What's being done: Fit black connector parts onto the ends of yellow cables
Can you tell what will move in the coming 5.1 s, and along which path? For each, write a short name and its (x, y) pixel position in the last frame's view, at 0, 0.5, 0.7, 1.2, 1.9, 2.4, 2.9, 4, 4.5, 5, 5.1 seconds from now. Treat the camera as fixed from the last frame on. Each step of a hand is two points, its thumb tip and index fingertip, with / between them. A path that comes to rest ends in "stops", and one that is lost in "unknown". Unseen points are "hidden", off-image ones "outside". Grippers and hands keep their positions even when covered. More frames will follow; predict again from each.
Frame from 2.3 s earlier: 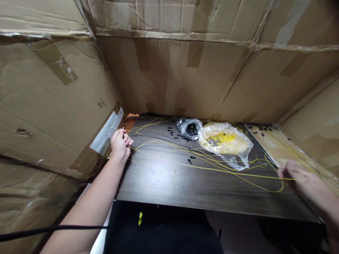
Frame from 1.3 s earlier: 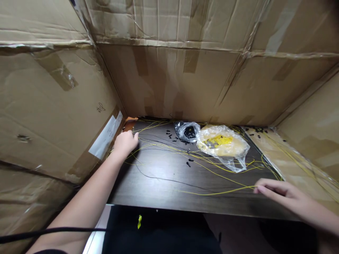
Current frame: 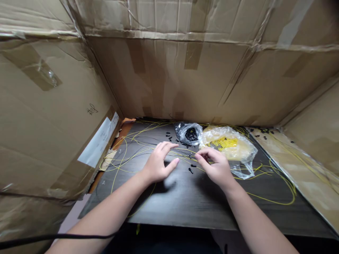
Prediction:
thin yellow cable: (154, 190) (154, 201) (154, 200) (153, 203) (152, 207) (153, 208) (152, 210) (155, 210) stops
left hand: (178, 160)/(179, 148) (183, 165)/(183, 165) (184, 162)/(180, 165) (183, 158)/(180, 162) (184, 162)/(182, 165) (185, 167)/(184, 156) (183, 161)/(180, 157) (182, 160)/(181, 162) (183, 162)/(182, 164) (183, 165)/(183, 166) (183, 165)/(183, 167)
right hand: (197, 156)/(196, 159) (186, 163)/(186, 167) (188, 161)/(187, 165) (189, 162)/(188, 166) (185, 166)/(183, 161) (187, 166)/(184, 166) (185, 164)/(183, 166) (190, 163)/(190, 160) (186, 167)/(185, 169) stops

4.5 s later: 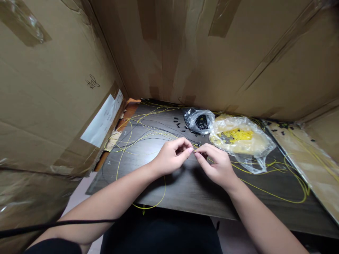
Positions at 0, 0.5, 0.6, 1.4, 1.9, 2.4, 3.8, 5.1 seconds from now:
left hand: (194, 150)/(192, 152) (194, 153)/(192, 155) (194, 154)/(192, 155) (194, 154)/(192, 155) (192, 155)/(193, 156) (193, 153)/(191, 155) (193, 158)/(193, 157) (192, 154)/(191, 155)
right hand: (197, 156)/(195, 157) (197, 156)/(195, 158) (197, 156)/(195, 158) (198, 157)/(194, 154) (197, 157)/(195, 157) (198, 157)/(195, 149) (199, 157)/(197, 157) (197, 157)/(196, 154)

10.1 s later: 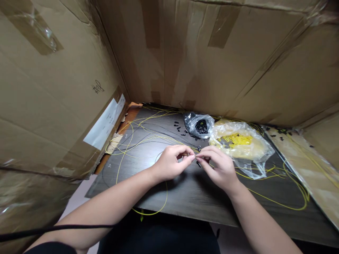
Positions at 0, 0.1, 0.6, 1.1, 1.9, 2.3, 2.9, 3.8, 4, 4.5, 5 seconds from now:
thin yellow cable: (165, 201) (165, 201) (163, 200) (163, 199) (146, 192) (158, 192) (165, 179) (164, 193) stops
small black connector: hidden hidden hidden hidden hidden hidden (199, 163) (196, 163) (197, 159) (199, 155) (193, 151)
left hand: (194, 158)/(194, 159) (194, 158)/(194, 159) (192, 160)/(195, 157) (189, 158)/(191, 159) (208, 112)/(203, 114) (216, 165)/(217, 166) (186, 146)/(187, 146) (189, 152)/(190, 152) (189, 152)/(189, 153) (190, 155)/(191, 155) (191, 156)/(193, 155)
right hand: (200, 160)/(196, 158) (200, 160)/(197, 159) (199, 159)/(196, 158) (196, 158)/(192, 155) (167, 203)/(156, 181) (180, 165)/(174, 158) (202, 157)/(197, 157) (198, 165)/(194, 164) (198, 163)/(194, 157) (203, 156)/(199, 154) (197, 156)/(192, 154)

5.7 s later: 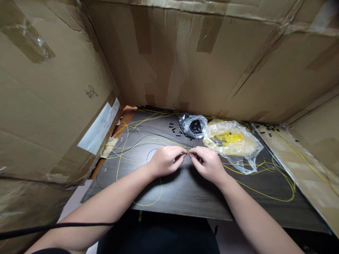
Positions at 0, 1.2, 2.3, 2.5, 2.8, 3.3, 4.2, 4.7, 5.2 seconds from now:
thin yellow cable: (160, 195) (160, 195) (161, 195) (161, 194) (161, 195) (161, 199) (156, 179) (158, 183) (160, 185)
small black connector: (188, 152) (193, 150) (192, 153) (191, 153) (191, 153) (190, 153) (197, 148) (195, 148) (196, 151)
left hand: (184, 156)/(188, 154) (185, 157)/(189, 155) (185, 158)/(189, 156) (185, 158)/(189, 157) (186, 158)/(189, 156) (188, 156)/(189, 158) (193, 150)/(191, 150) (193, 149)/(192, 147) (190, 150)/(192, 148)
right hand: (192, 155)/(188, 156) (195, 150)/(193, 147) (193, 155)/(192, 151) (194, 154)/(190, 151) (194, 154)/(190, 150) (194, 155)/(189, 154) (197, 146)/(196, 149) (197, 148)/(194, 147) (198, 152)/(198, 144)

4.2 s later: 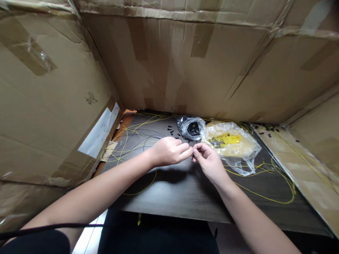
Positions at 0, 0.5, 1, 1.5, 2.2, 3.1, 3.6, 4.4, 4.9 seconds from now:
thin yellow cable: (153, 182) (155, 186) (157, 188) (157, 188) (157, 188) (156, 187) (157, 192) stops
right hand: (193, 149)/(193, 152) (193, 150)/(190, 149) (193, 154)/(194, 147) (193, 156)/(193, 152) (191, 159)/(192, 153) (191, 158)/(189, 153) stops

